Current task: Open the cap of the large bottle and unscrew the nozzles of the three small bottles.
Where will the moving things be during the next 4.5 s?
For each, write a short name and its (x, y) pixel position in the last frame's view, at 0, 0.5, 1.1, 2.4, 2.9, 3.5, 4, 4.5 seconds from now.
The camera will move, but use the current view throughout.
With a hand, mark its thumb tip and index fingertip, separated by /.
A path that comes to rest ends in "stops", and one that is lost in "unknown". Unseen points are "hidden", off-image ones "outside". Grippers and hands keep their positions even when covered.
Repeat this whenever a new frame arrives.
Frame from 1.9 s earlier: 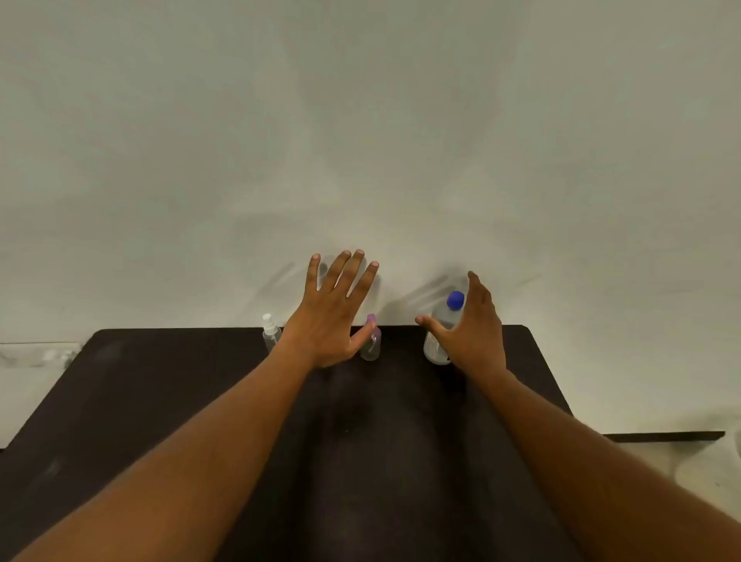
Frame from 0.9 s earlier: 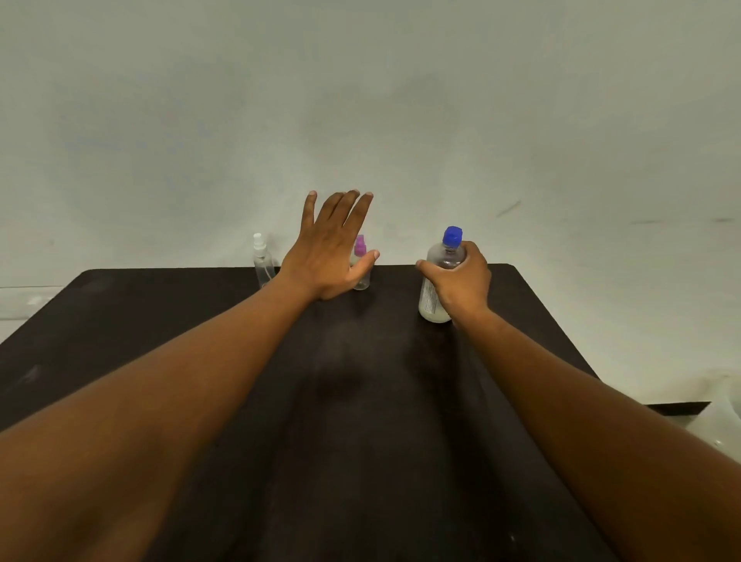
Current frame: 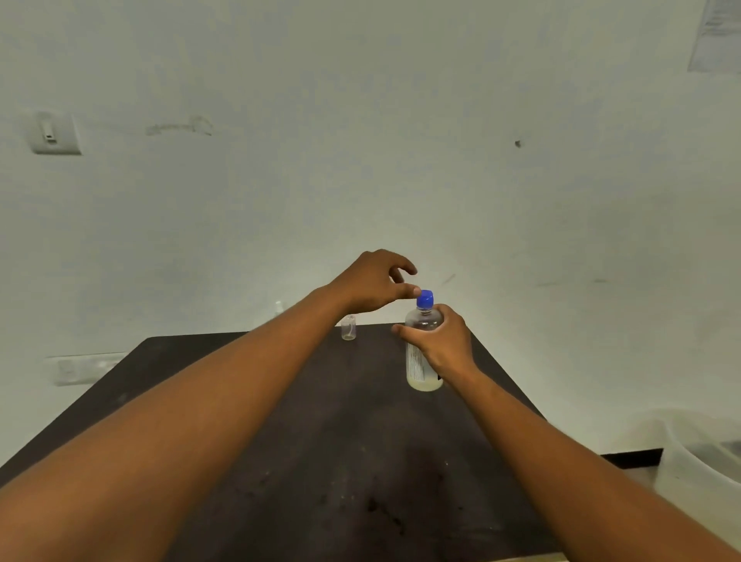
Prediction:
large clear bottle with label: (424, 351) (421, 355) (424, 354) (423, 360) (433, 361) (448, 355) (489, 360) (511, 360)
blue bottle cap: (425, 299) (423, 303) (423, 302) (425, 304) (430, 301) (433, 274) (447, 324) (467, 373)
left hand: (420, 288)/(414, 271) (415, 305)/(426, 298) (423, 298)/(437, 287) (422, 302)/(420, 294) (441, 303)/(432, 301) (437, 279)/(434, 273) (448, 332)/(451, 319) (464, 381)/(470, 369)
right hand: (396, 323)/(421, 310) (391, 328)/(417, 311) (394, 325)/(419, 308) (395, 332)/(415, 321) (402, 333)/(421, 319) (420, 328)/(446, 317) (468, 338)/(486, 331) (491, 339)/(508, 335)

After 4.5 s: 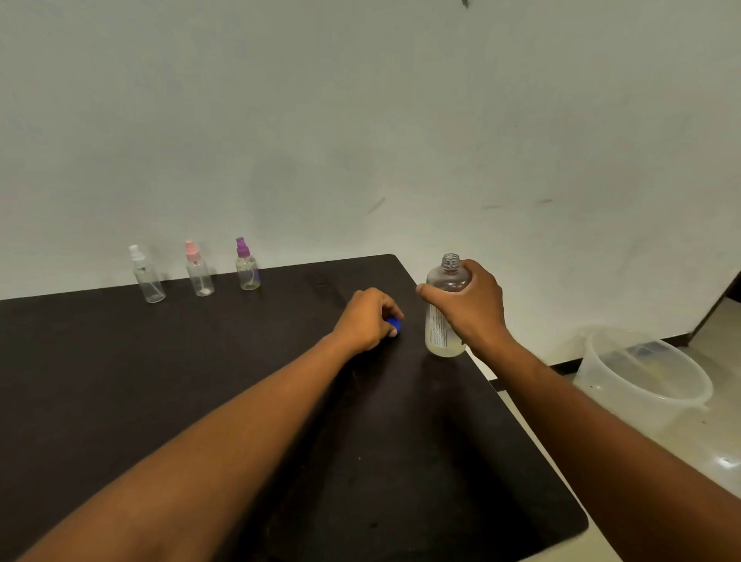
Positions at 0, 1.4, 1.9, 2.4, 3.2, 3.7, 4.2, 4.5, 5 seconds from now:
large clear bottle with label: (446, 309) (345, 305) stops
small clear bottle (purple-nozzle type): (248, 273) (248, 273) (248, 273) (248, 273) (244, 271) (227, 276) (220, 299) (216, 310) (202, 312)
purple spray nozzle: (242, 247) (242, 247) (242, 247) (242, 247) (244, 247) (227, 248) (203, 266) (199, 273) (185, 273)
left hand: (391, 335)/(398, 318) (291, 319)/(275, 278) (244, 320)/(222, 274) (191, 307)/(167, 256) (203, 280)/(189, 245) (190, 271)/(174, 232) (193, 279)/(214, 237) (199, 279)/(220, 269) (203, 253)/(206, 254)
right hand: (421, 285)/(443, 279) (312, 287)/(339, 274) (298, 264)/(351, 222) (210, 258)/(254, 211) (226, 273)/(250, 257) (209, 279)/(225, 270) (199, 313)/(204, 297) (195, 322)/(197, 310) (177, 319)/(181, 305)

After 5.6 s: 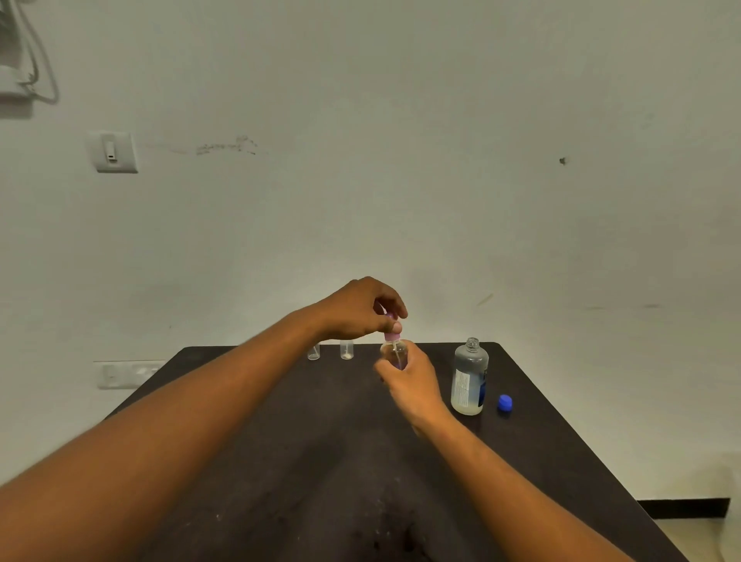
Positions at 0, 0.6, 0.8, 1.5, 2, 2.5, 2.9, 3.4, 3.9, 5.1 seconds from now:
small clear bottle (purple-nozzle type): (395, 358) (392, 354) (390, 354) (390, 355) (384, 356) (389, 370) (386, 381) (387, 393) (386, 395) (386, 386)
purple spray nozzle: (393, 330) (390, 323) (388, 321) (389, 317) (364, 283) (339, 308) (346, 350) (354, 379) (360, 392) (357, 398)
left hand: (399, 326)/(400, 323) (386, 326)/(404, 317) (396, 329)/(399, 324) (396, 324)/(392, 318) (371, 286)/(365, 280) (340, 310)/(340, 303) (348, 353)/(347, 347) (355, 382)/(354, 376) (363, 392)/(360, 390) (363, 381)/(354, 386)
right hand: (377, 360)/(380, 351) (374, 355)/(379, 347) (374, 357)/(379, 346) (371, 356)/(378, 348) (368, 367)/(372, 356) (372, 379)/(378, 366) (370, 388)/(381, 378) (373, 400)/(385, 385) (385, 381)/(393, 369) (395, 360)/(406, 353)

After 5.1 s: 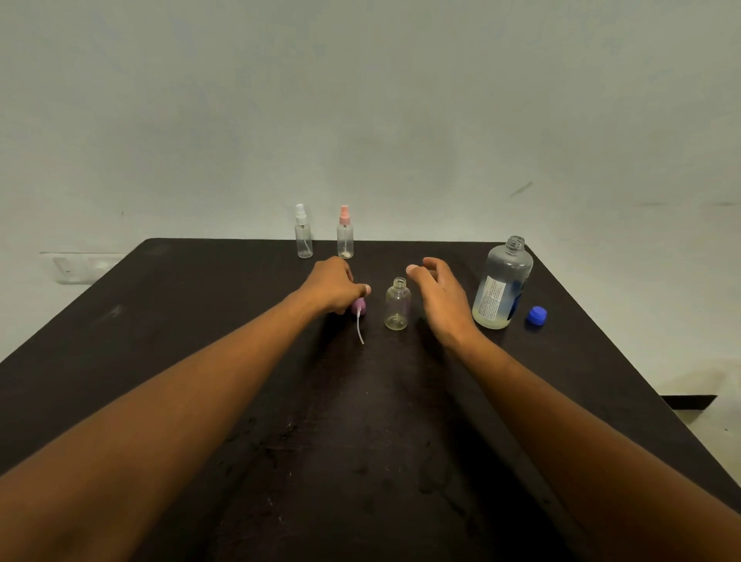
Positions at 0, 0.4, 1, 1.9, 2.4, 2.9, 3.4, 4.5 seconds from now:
small clear bottle (pink-nozzle type): (345, 240) (345, 240) (345, 240) (334, 234) (322, 247) (334, 287) (346, 297) (342, 287)
pink spray nozzle: (345, 216) (345, 216) (345, 216) (336, 212) (324, 216) (331, 243) (341, 252) (342, 252)
left hand: (367, 286)/(356, 292) (332, 256)/(311, 235) (300, 245)/(284, 217) (290, 247)/(286, 230) (277, 228)/(272, 205) (324, 244)/(349, 221) (343, 258)/(357, 249) (371, 244)/(334, 251)
right hand: (412, 263)/(424, 253) (377, 206)/(408, 183) (320, 222)/(356, 212) (324, 237)/(335, 228) (306, 249)/(317, 237) (311, 287)/(319, 270) (322, 298)/(325, 278) (320, 289)/(328, 271)

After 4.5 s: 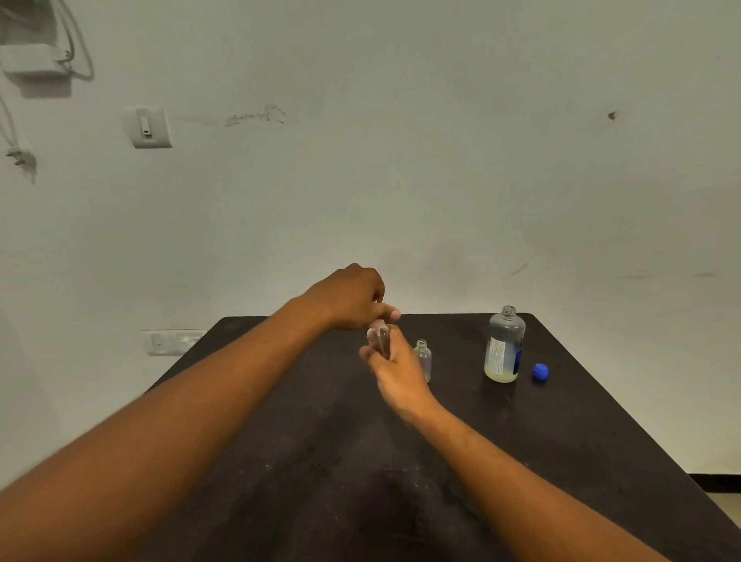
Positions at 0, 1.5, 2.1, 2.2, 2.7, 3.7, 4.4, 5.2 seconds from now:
small clear bottle (pink-nozzle type): (379, 343) (372, 348) (357, 353) (354, 352) (348, 361) stops
pink spray nozzle: (379, 317) (331, 265) (306, 308) (309, 316) (315, 350) (328, 362) (331, 362) (334, 362)
left hand: (397, 312)/(374, 317) (333, 263)/(330, 259) (305, 306)/(305, 303) (307, 315)/(309, 312) (316, 346)/(319, 345) (334, 354)/(328, 364) (335, 356)/(326, 364) (336, 350)/(323, 360)
right hand: (365, 343)/(370, 331) (360, 349)/(364, 340) (342, 358)/(351, 345) (341, 358)/(350, 345) (335, 367)/(345, 354) (350, 321)/(367, 313) (355, 315)/(372, 305) (359, 288)/(373, 283)

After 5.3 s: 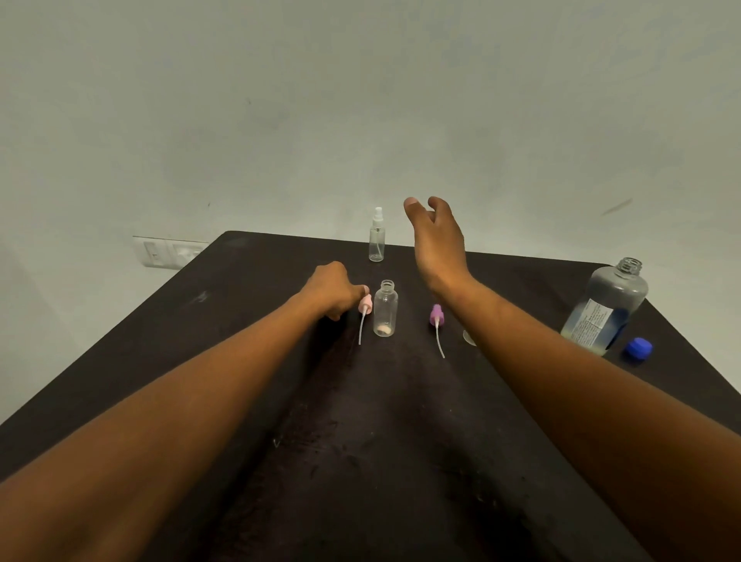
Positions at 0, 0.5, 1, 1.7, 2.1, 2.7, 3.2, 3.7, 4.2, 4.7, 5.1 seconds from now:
small clear bottle (white-nozzle type): (376, 243) (376, 243) (374, 243) (435, 211) (486, 278) (478, 314) (477, 310) (481, 309) (468, 309) (465, 310) (457, 308)
white spray nozzle: (377, 216) (377, 216) (378, 216) (440, 162) (489, 213) (489, 270) (489, 263) (499, 261) (485, 263) (476, 264) (470, 253)
left hand: (365, 286)/(347, 297) (342, 258)/(331, 267) (334, 256)/(326, 262) (361, 197)/(350, 205) (477, 178)/(479, 167) (500, 255)/(483, 254) (493, 270)/(492, 265) (493, 268)/(510, 253) (510, 256)/(484, 249) (509, 255)/(457, 250) (490, 254)/(466, 251)
right hand: (410, 198)/(429, 194) (356, 220)/(395, 212) (365, 240)/(380, 228) (420, 200)/(429, 190) (462, 264)/(463, 245) (460, 308)/(451, 298) (458, 302)/(449, 298) (455, 293)/(451, 289) (448, 293)/(444, 284) (439, 298)/(438, 285) (433, 298)/(433, 286)

